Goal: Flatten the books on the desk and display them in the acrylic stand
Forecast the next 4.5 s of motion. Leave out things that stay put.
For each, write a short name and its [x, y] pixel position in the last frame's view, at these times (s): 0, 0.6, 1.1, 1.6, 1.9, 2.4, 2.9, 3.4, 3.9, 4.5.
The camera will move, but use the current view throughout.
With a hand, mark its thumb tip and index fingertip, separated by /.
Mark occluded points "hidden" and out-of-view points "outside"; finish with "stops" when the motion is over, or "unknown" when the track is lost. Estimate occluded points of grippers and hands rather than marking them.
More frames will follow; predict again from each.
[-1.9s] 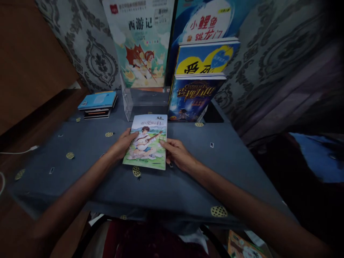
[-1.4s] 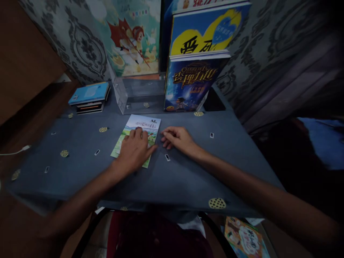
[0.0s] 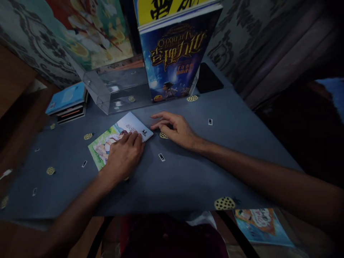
book with guitar-playing boy on cover: [121, 141] [121, 140] [120, 141] [115, 144] [108, 147] [111, 139] stops
left hand: [141, 142]/[140, 138] [139, 141]/[140, 138] [141, 143]/[141, 138] [116, 139]/[115, 132] [106, 143]/[103, 139] [106, 139]/[100, 137] [108, 136]/[103, 136] [121, 157]/[124, 147] [123, 162]/[124, 150] [118, 159]/[124, 152]
right hand: [159, 127]/[148, 119] [160, 127]/[148, 118] [153, 133]/[146, 133] [147, 144]/[142, 141] [131, 134]/[126, 126] [128, 125]/[123, 117] [128, 123]/[123, 116] [128, 124]/[123, 117] [128, 135]/[122, 130] [128, 143]/[116, 142]

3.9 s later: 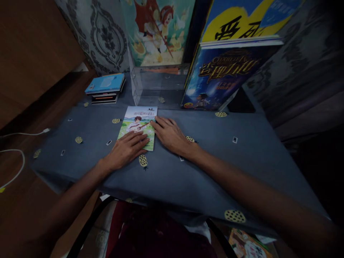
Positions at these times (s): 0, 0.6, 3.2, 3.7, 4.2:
left hand: [146, 150]/[150, 141] [144, 146]/[150, 142] [149, 116]/[153, 112] [126, 108]/[127, 111] [126, 110]/[129, 109]
right hand: [155, 129]/[149, 123] [156, 135]/[146, 131] unknown

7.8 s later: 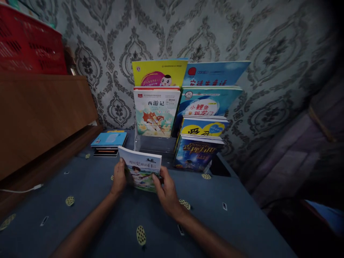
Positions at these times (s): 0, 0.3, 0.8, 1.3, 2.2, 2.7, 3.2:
book with guitar-playing boy on cover: [140, 171] [141, 172] [143, 171] [137, 194] [137, 196] stops
left hand: [123, 157]/[130, 165] [128, 158]/[133, 163] [133, 162]/[134, 158] [135, 160]/[133, 166] [157, 190]/[151, 181] [156, 186]/[151, 186] [146, 185]/[144, 179]
right hand: [154, 175]/[151, 169] [155, 176]/[151, 170] [157, 163]/[155, 167] [158, 170]/[159, 172] [165, 176]/[160, 168] [167, 176]/[163, 165] [163, 180]/[159, 170]

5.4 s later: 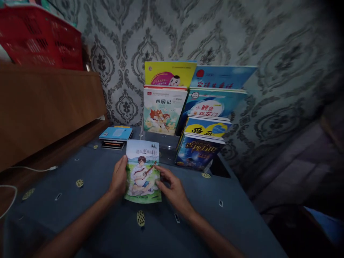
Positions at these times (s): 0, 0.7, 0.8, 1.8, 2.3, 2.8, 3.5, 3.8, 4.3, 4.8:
book with guitar-playing boy on cover: [143, 171] [145, 172] [145, 171] [149, 160] [161, 116] [155, 123] [157, 128] stops
left hand: [127, 154]/[130, 159] [134, 168]/[136, 159] [134, 172]/[136, 161] [133, 166]/[140, 154] unknown
right hand: [157, 181]/[153, 167] [162, 182]/[159, 177] [161, 181]/[159, 177] [165, 168]/[163, 165] [174, 129]/[174, 123] [165, 135]/[165, 128] [164, 140]/[165, 130] stops

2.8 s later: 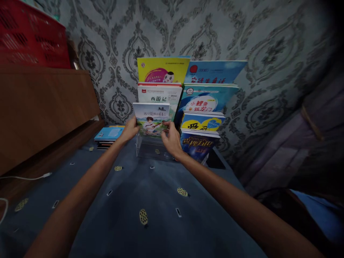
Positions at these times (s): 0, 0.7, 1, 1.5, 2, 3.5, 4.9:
book with guitar-playing boy on cover: [152, 121] [154, 125] [154, 125] [154, 126] [154, 126] [155, 127] [154, 131]
left hand: [139, 127]/[143, 118] [140, 122]/[140, 119] [140, 124]/[141, 121] [140, 123]/[141, 119] [140, 124]/[141, 119] [138, 117]/[138, 118] [115, 143]/[117, 141]
right hand: [163, 132]/[162, 125] [161, 137]/[161, 127] [162, 137]/[161, 128] [163, 137]/[162, 129] [163, 139]/[162, 129] [163, 140]/[162, 131] [164, 170]/[159, 167]

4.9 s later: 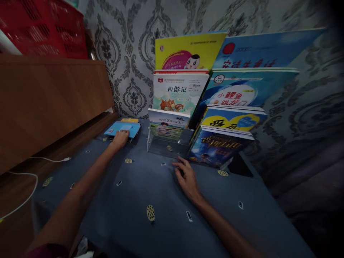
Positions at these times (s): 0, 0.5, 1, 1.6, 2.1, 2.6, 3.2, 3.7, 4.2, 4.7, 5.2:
light blue paperback book: [122, 129] [118, 147] [127, 167] [151, 181] [152, 179] [152, 179] [152, 179] [152, 179] [152, 179] [151, 179] [140, 205]
left hand: [126, 136]/[128, 134] [120, 156]/[124, 154] [130, 180]/[138, 173] [159, 189]/[160, 180] [135, 165]/[139, 160] [135, 165]/[139, 160] [165, 194]/[170, 185] [127, 188]/[132, 183] [156, 206]/[163, 201] [173, 207]/[174, 182] outside/[156, 216]
right hand: [176, 169]/[170, 165] [175, 170]/[168, 167] [172, 171]/[165, 169] [168, 176]/[161, 174] [140, 181]/[135, 173] [171, 180]/[168, 168] [173, 179]/[167, 168] [173, 180]/[167, 168] [176, 175]/[170, 165] [175, 176]/[169, 167] [168, 221]/[162, 211]

